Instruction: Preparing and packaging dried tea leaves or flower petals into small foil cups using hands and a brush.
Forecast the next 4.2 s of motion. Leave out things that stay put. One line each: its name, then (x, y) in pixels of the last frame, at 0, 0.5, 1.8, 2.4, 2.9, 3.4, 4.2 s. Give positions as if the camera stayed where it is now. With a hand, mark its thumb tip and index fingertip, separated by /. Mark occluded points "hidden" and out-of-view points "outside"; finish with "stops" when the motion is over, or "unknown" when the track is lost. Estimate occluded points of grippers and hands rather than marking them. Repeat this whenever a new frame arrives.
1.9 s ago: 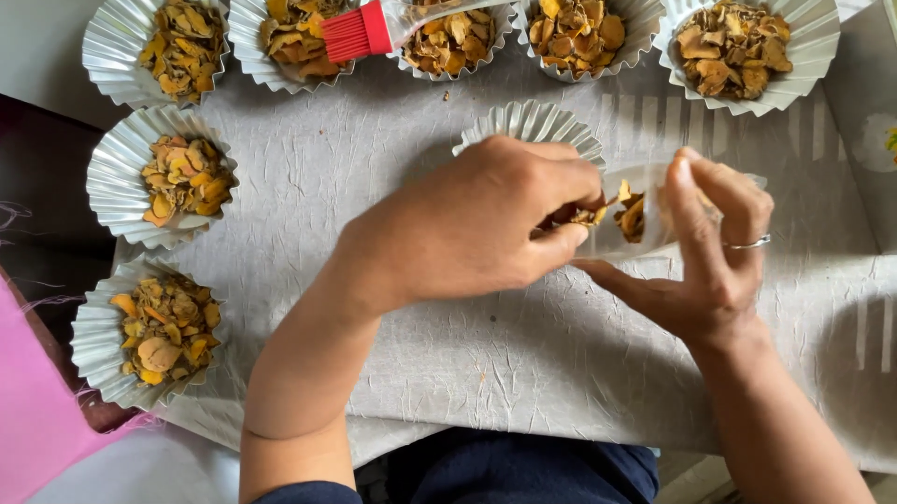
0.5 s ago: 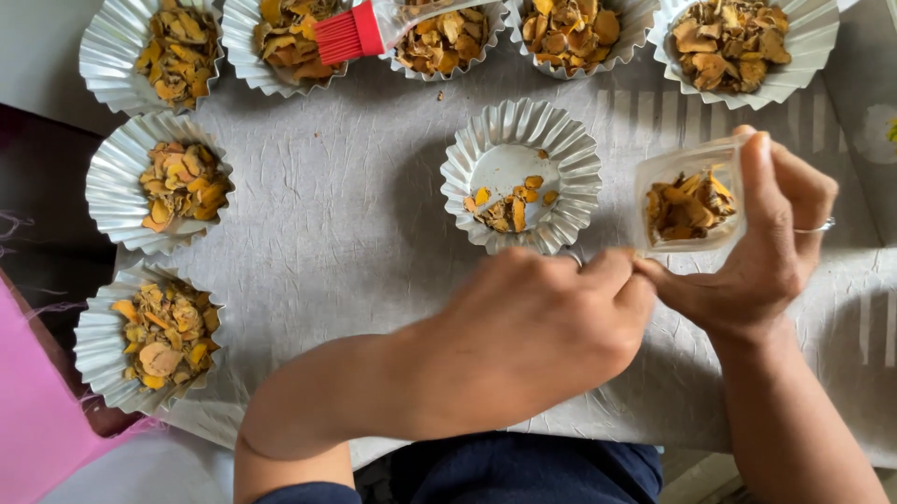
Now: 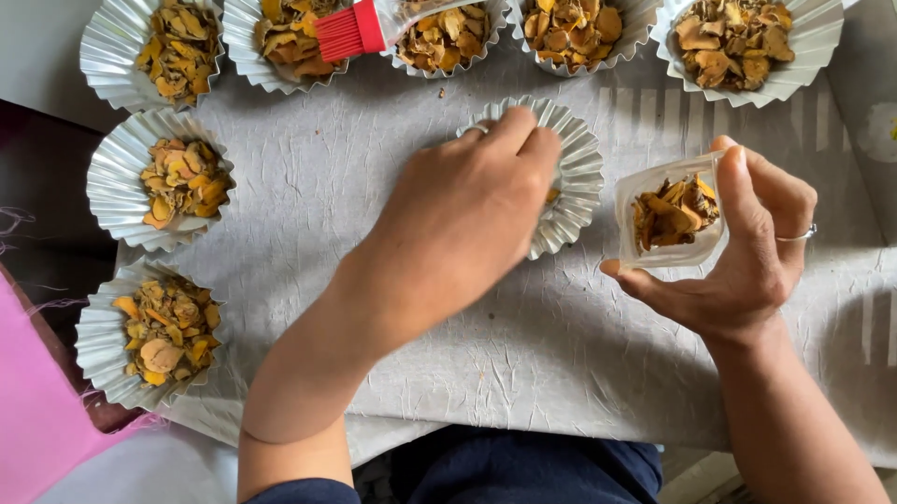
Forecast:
clear plastic zip bag: (673, 213) (663, 218) (646, 206) (658, 224) (663, 210) stops
left hand: (503, 168)/(530, 179) (478, 200)/(530, 187) (592, 163)/(584, 168) (609, 233)/(678, 218) (504, 189)/(522, 200) (483, 190)/(525, 205) (486, 178)/(523, 174)
right hand: (601, 267)/(733, 157) (596, 270)/(722, 166) (584, 248)/(699, 147) (597, 239)/(702, 160) (598, 265)/(724, 155) stops

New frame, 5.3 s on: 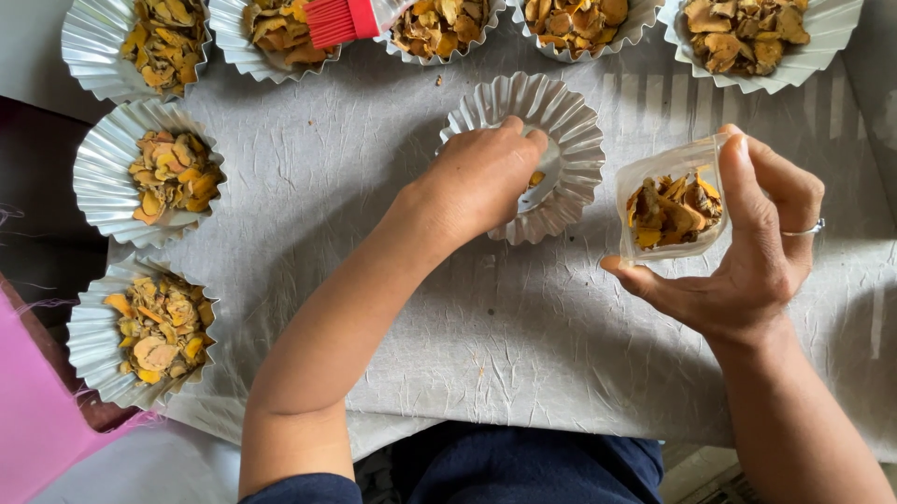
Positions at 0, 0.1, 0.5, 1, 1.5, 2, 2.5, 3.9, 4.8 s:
clear plastic zip bag: (673, 203) (672, 203) (667, 204) (646, 205) (653, 206) (719, 191) (694, 207) (662, 218) (662, 213)
left hand: (475, 180)/(524, 165) (475, 178)/(523, 166) (487, 185)/(519, 182) (528, 160)/(519, 153) (644, 187)/(629, 188) (484, 179)/(538, 188) (479, 186)/(524, 198) (523, 173)/(530, 168) (473, 184)/(522, 175)
right hand: (599, 263)/(735, 149) (599, 263)/(733, 150) (597, 264)/(727, 152) (585, 258)/(697, 149) (590, 245)/(700, 143) (640, 258)/(773, 136) (621, 271)/(752, 150) (596, 279)/(713, 169) (597, 273)/(720, 160)

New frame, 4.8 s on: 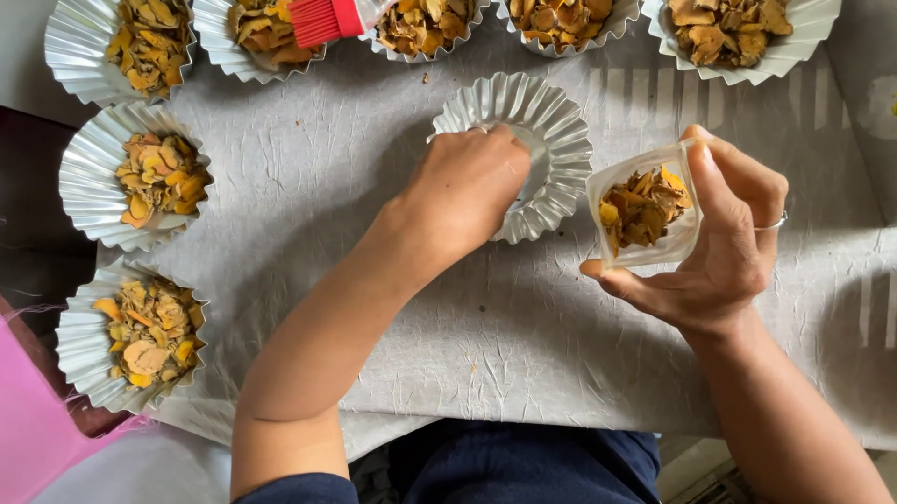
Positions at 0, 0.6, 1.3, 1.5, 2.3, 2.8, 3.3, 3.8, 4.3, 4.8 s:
clear plastic zip bag: (643, 207) (642, 208) (648, 208) (652, 203) (649, 205) (647, 208) (645, 210) (660, 222) (645, 207) (640, 212)
left hand: (460, 183)/(509, 173) (486, 160)/(503, 167) (630, 152)/(603, 146) (548, 150)/(525, 137) (474, 165)/(500, 175) (467, 166)/(476, 182) (468, 172)/(500, 179) (657, 184)/(642, 190) (459, 171)/(487, 179) (471, 163)/(497, 182)
right hand: (582, 269)/(698, 154) (579, 270)/(692, 158) (581, 265)/(698, 152) (585, 268)/(708, 148) (585, 270)/(705, 150) (583, 273)/(703, 151) (580, 271)/(697, 158) (587, 251)/(697, 152) (580, 272)/(700, 153) (579, 275)/(689, 158)

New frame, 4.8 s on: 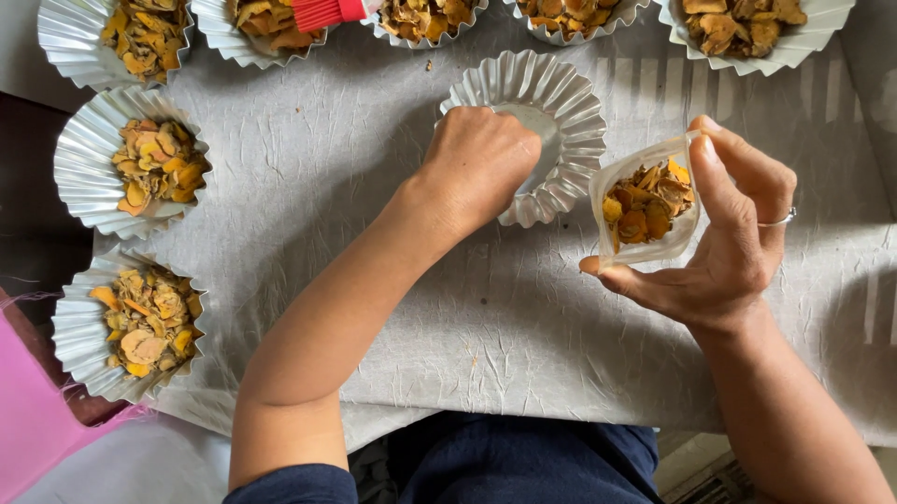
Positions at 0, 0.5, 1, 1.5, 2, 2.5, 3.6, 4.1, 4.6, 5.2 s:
clear plastic zip bag: (646, 204) (665, 205) (651, 213) (622, 205) (585, 239) (567, 264) (577, 255) (519, 254) (523, 260) (527, 267)
left hand: (473, 154)/(500, 173) (622, 176)/(606, 201) (669, 332)/(590, 259) (643, 281)/(588, 241) (579, 230)/(546, 222) (580, 229)/(564, 212) (622, 201)/(607, 209) (532, 196)/(528, 204) (550, 210)/(542, 215) (557, 215)/(547, 224)
right hand: (583, 268)/(699, 149) (586, 257)/(694, 156) (597, 294)/(694, 163) (670, 202)/(650, 164) (661, 216)/(643, 204) (617, 222)/(608, 196) (630, 200)/(624, 204) (565, 192)/(545, 190) (562, 209)/(553, 207) (566, 211)/(565, 216)

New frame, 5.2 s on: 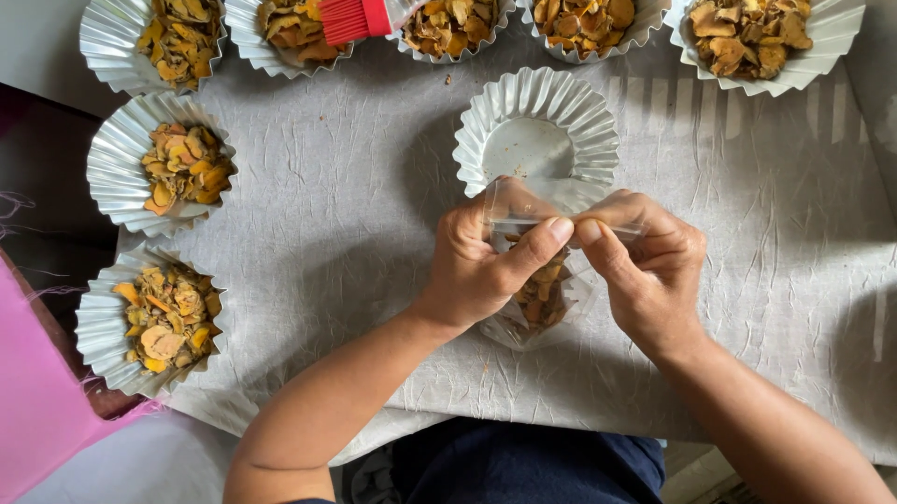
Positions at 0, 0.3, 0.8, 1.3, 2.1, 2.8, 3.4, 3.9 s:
clear plastic zip bag: (541, 276) (544, 272) (547, 272) (554, 267) (559, 281) (561, 257) (564, 264) (563, 272)
left hand: (572, 226)/(562, 234) (560, 221)/(556, 233) (557, 214)/(555, 222) (546, 212)/(548, 227) (579, 228)/(567, 233) (532, 210)/(549, 209) (542, 219)/(555, 221) (534, 209)/(538, 235)
right hand: (580, 223)/(579, 228) (581, 218)/(580, 227) (582, 219)/(584, 230) (595, 209)/(591, 217) (575, 226)/(582, 234) (640, 192)/(636, 199) (606, 214)/(597, 213) (613, 197)/(585, 213)

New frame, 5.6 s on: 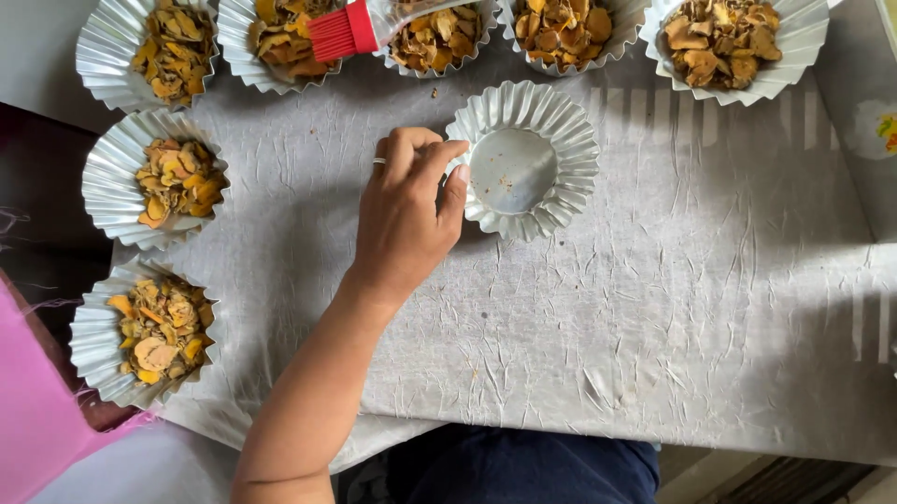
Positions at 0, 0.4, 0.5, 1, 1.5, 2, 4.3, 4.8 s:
fluted foil cup: (521, 160) (530, 154) (543, 162) (624, 216) (631, 210) (636, 194) (645, 159) (645, 159)
fluted foil cup of dried yellow slices: (144, 332) (144, 332) (144, 332) (144, 332) (147, 331) (377, 243) (480, 163) (480, 163)
left hand: (459, 168)/(461, 149) (476, 180)/(477, 174) (486, 189)/(490, 185) (546, 244)/(539, 188) (228, 340)/(208, 347) (428, 292)/(428, 309) outside/(446, 502) (387, 468)/(327, 426)

